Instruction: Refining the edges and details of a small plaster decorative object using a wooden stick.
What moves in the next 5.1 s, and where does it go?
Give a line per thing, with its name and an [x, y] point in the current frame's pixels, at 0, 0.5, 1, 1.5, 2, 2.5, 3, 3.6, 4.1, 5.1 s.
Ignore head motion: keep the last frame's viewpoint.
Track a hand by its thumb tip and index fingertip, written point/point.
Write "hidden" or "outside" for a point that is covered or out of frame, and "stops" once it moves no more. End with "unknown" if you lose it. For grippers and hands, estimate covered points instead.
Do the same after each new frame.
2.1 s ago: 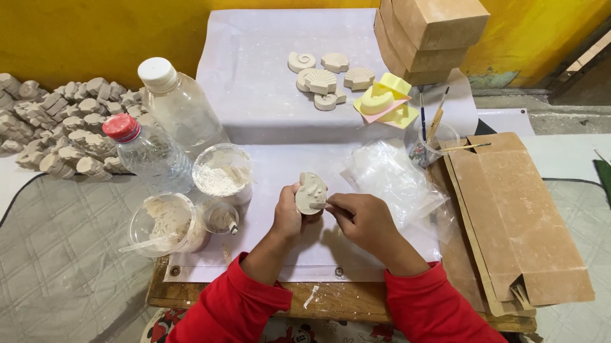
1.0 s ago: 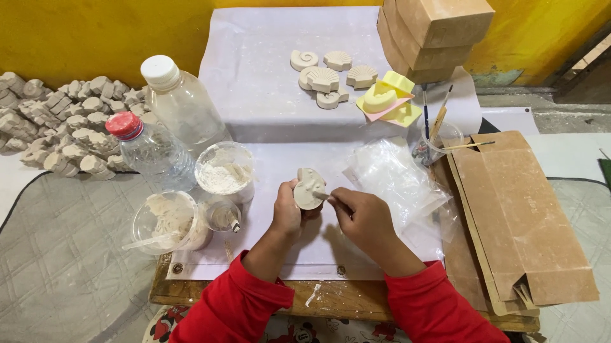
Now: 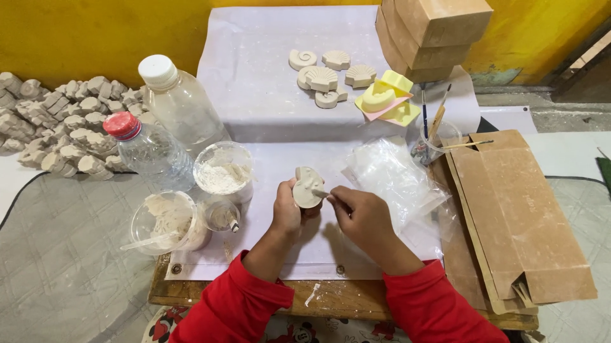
shell-shaped plaster piece: [308, 188] [308, 188] [306, 187] [307, 189] [309, 188] [310, 188] [311, 190] [319, 194] [320, 194] [323, 199]
small flat wooden stick: [324, 194] [323, 195] [321, 198] [322, 199] [320, 202] [319, 205] [317, 210] [327, 205] stops
left hand: [296, 181]/[320, 183] [298, 180]/[320, 183] [295, 179]/[317, 186] [296, 180]/[319, 186] [297, 178]/[317, 187] [299, 176]/[315, 190] [302, 181]/[317, 184] [310, 189]/[322, 193] [312, 187]/[327, 201] [317, 191]/[326, 208]
right hand: [332, 199]/[330, 206] [331, 200]/[328, 210] [328, 202]/[326, 212] [327, 202]/[325, 213] [324, 205]/[324, 216] [324, 206]/[324, 219] [324, 208]/[329, 224] [328, 205]/[339, 223] stops

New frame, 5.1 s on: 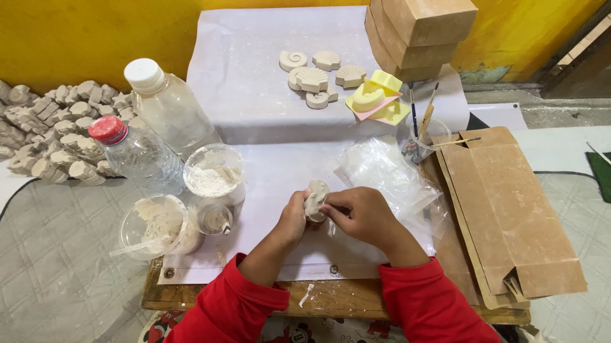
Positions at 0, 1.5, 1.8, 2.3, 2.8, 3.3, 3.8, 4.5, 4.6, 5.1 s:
shell-shaped plaster piece: [316, 200] [319, 205] [320, 205] [312, 191] [297, 188] [296, 190] [299, 189] [301, 195] [302, 195] [310, 199]
small flat wooden stick: [321, 204] [322, 221] [322, 221] [329, 197] [313, 198] [310, 207] [313, 208] [313, 206] [316, 198] [324, 203]
left hand: [310, 192]/[318, 209] [314, 195]/[323, 211] [315, 195]/[324, 210] [300, 185]/[319, 178] [267, 181]/[297, 167] [266, 180]/[298, 169] [267, 175]/[304, 171] [273, 176]/[313, 180] [274, 177]/[315, 181] [291, 178]/[314, 182]
right hand: [322, 205]/[333, 220] [328, 210]/[344, 226] [327, 209]/[346, 225] [331, 193]/[334, 215] [319, 203]/[325, 216] [317, 209]/[326, 220] [318, 206]/[329, 219] [320, 207]/[329, 221] [326, 200]/[334, 215] [332, 205]/[340, 217]

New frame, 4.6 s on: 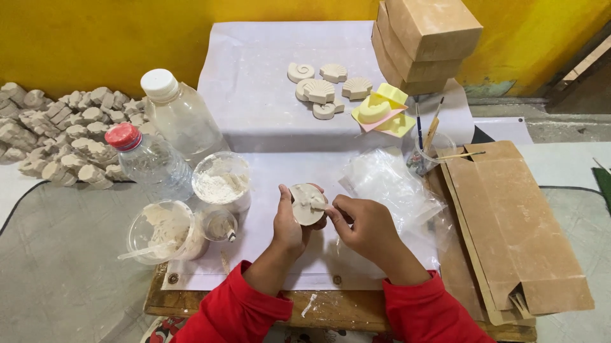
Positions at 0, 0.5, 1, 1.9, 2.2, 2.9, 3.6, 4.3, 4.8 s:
shell-shaped plaster piece: [307, 204] [316, 208] [320, 211] [320, 211] [318, 211] [328, 225] [328, 226] [327, 223] [326, 212]
small flat wooden stick: [322, 207] [329, 212] [333, 216] [333, 224] [337, 220] [342, 209] [344, 217] [336, 207] [350, 191]
left hand: [281, 185]/[320, 190] [297, 186]/[320, 191] [306, 189]/[326, 195] [309, 188]/[330, 196] [309, 188]/[330, 196] [325, 200]/[342, 210] [328, 201]/[347, 211] [324, 198]/[343, 207] [310, 191]/[340, 194]
right hand: [332, 209]/[339, 225] [338, 214]/[345, 227] [344, 217]/[351, 226] [345, 222]/[356, 232] [349, 219]/[360, 229] [352, 209]/[352, 221] [356, 217]/[363, 227] [345, 209]/[352, 222] [344, 192]/[344, 198]

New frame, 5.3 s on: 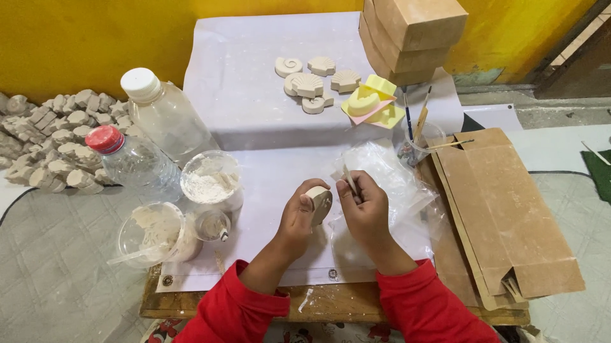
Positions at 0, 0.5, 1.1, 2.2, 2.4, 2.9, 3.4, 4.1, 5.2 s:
shell-shaped plaster piece: [318, 204] [311, 202] [310, 199] [304, 187] [302, 188] [302, 190] [297, 189] [307, 202] [312, 209]
small flat wooden stick: [349, 180] [351, 182] [331, 194] [317, 217] [327, 215] [322, 217] [319, 196] [312, 207] [315, 213]
left hand: [304, 196]/[331, 192] [284, 189]/[320, 183] [286, 183]/[322, 179] [287, 185]/[305, 169] [286, 184]/[302, 169] [289, 184]/[303, 170] [276, 176]/[301, 169] [299, 189]/[317, 190] [307, 198]/[318, 202]
right hand: [343, 183]/[339, 191] [336, 183]/[335, 188] [331, 196]/[325, 178] [315, 217]/[307, 196] [327, 212]/[312, 197] [321, 214]/[309, 206] [334, 196]/[324, 207] [315, 202]/[327, 217] [317, 205]/[329, 220]

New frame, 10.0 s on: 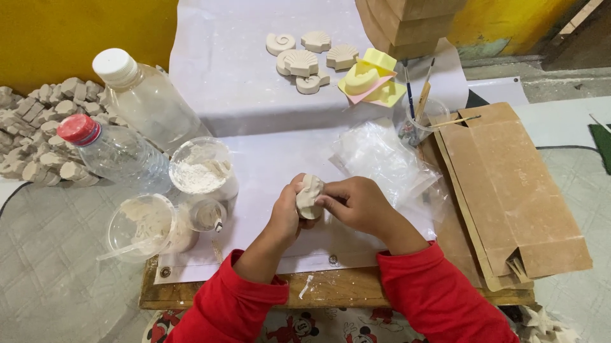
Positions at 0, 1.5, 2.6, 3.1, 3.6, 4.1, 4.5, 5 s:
left hand: [305, 185]/[315, 188] [304, 186]/[318, 185] [305, 188]/[321, 184] [305, 187]/[321, 184] [305, 187]/[319, 186] [302, 188]/[318, 185] [299, 186]/[318, 180] [295, 184]/[313, 175]

